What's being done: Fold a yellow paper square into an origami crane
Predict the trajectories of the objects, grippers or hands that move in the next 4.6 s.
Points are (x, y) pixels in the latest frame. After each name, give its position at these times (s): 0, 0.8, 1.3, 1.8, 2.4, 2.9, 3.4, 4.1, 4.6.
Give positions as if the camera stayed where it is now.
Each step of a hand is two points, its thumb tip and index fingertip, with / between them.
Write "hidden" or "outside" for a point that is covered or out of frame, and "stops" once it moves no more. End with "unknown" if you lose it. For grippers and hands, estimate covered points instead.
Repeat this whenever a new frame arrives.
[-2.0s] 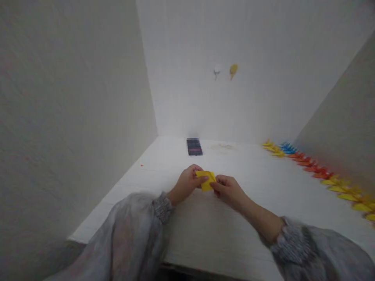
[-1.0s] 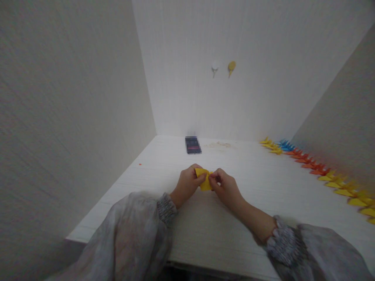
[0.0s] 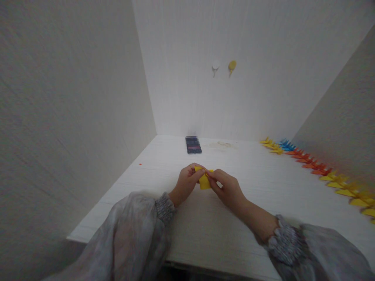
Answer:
left hand: (205, 170)/(206, 171) (203, 166)/(206, 170) (202, 166)/(204, 171) (200, 164)/(203, 170) (205, 166)/(209, 173) (207, 170)/(206, 169) (204, 168)/(202, 174) (205, 169)/(203, 172) (202, 166)/(200, 173)

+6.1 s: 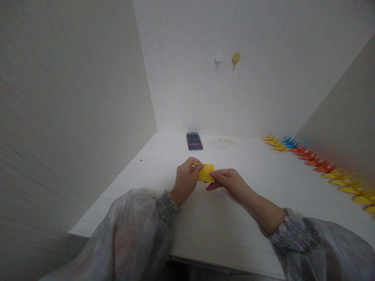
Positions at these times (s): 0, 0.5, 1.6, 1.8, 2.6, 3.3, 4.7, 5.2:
yellow origami paper: (206, 173) (205, 173) (212, 179) (215, 188) (212, 179) stops
left hand: (203, 165)/(201, 166) (203, 165)/(201, 166) (211, 175)/(205, 167) (214, 188)/(211, 180) (214, 178)/(210, 176) stops
right hand: (211, 174)/(207, 180) (210, 174)/(206, 181) (217, 181)/(216, 187) (220, 187)/(221, 193) (218, 174)/(215, 171) (222, 173)/(219, 171) (219, 171)/(215, 175) (218, 172)/(214, 175)

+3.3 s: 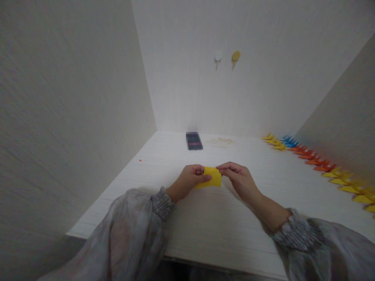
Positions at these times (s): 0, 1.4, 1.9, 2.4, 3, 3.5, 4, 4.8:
right hand: (221, 171)/(217, 169) (218, 169)/(214, 172) (217, 169)/(213, 172) (213, 171)/(208, 175) (214, 172)/(210, 176) (215, 170)/(211, 178) (214, 170)/(214, 176) (213, 170)/(214, 176)

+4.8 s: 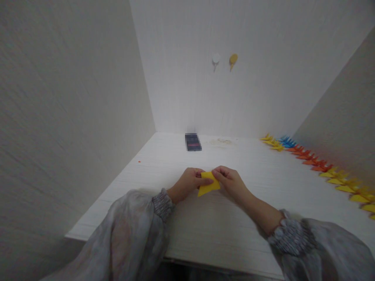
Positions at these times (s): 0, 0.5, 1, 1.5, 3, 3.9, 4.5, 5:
yellow origami paper: (209, 183) (205, 172) (206, 172) (207, 173) (207, 172) (209, 175) (207, 187) (205, 185)
left hand: (214, 182)/(211, 182) (207, 169)/(209, 169) (208, 171)/(206, 170) (207, 166)/(208, 169) (201, 162)/(201, 165) (207, 178)/(208, 179) (201, 189)/(209, 192) (201, 192)/(207, 187)
right hand: (212, 171)/(213, 177) (214, 180)/(208, 171) (211, 183)/(206, 178) (207, 175)/(212, 169) (208, 174)/(212, 175) (216, 175)/(212, 177) (221, 191)/(206, 190) (211, 195)/(207, 190)

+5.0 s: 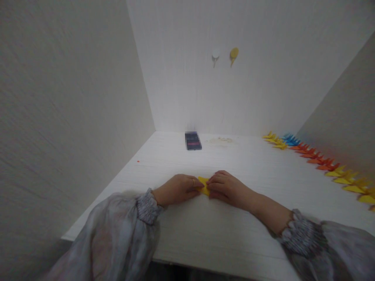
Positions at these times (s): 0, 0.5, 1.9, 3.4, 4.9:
left hand: (200, 194)/(206, 188) (199, 193)/(210, 185) (196, 190)/(199, 185) stops
right hand: (211, 197)/(206, 192) (211, 191)/(208, 193) (208, 187)/(209, 189) stops

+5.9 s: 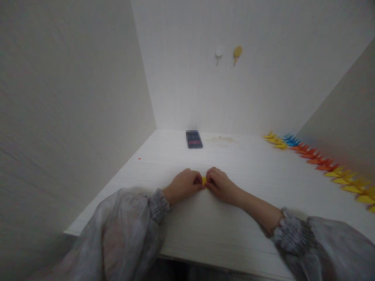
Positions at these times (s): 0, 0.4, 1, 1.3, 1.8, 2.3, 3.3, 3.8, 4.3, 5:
yellow origami paper: (204, 181) (205, 182) (206, 183) (203, 183) (204, 183) (204, 183) (210, 191) (209, 192) (208, 195) (208, 195)
left hand: (204, 186)/(201, 186) (204, 187)/(201, 186) (204, 187)/(202, 186) (201, 188)/(200, 184) (197, 188)/(199, 186) (198, 189)/(200, 186) (203, 186)/(203, 178) (201, 183)/(201, 182) (198, 186)/(204, 188) (201, 190)/(205, 190)
right hand: (208, 184)/(209, 185) (211, 182)/(208, 179) (208, 184)/(207, 180) (210, 184)/(206, 183) (211, 184)/(208, 184) (210, 188)/(208, 183) (209, 186)/(211, 181) (210, 187)/(208, 186) (212, 191)/(203, 191) (209, 193)/(204, 192)

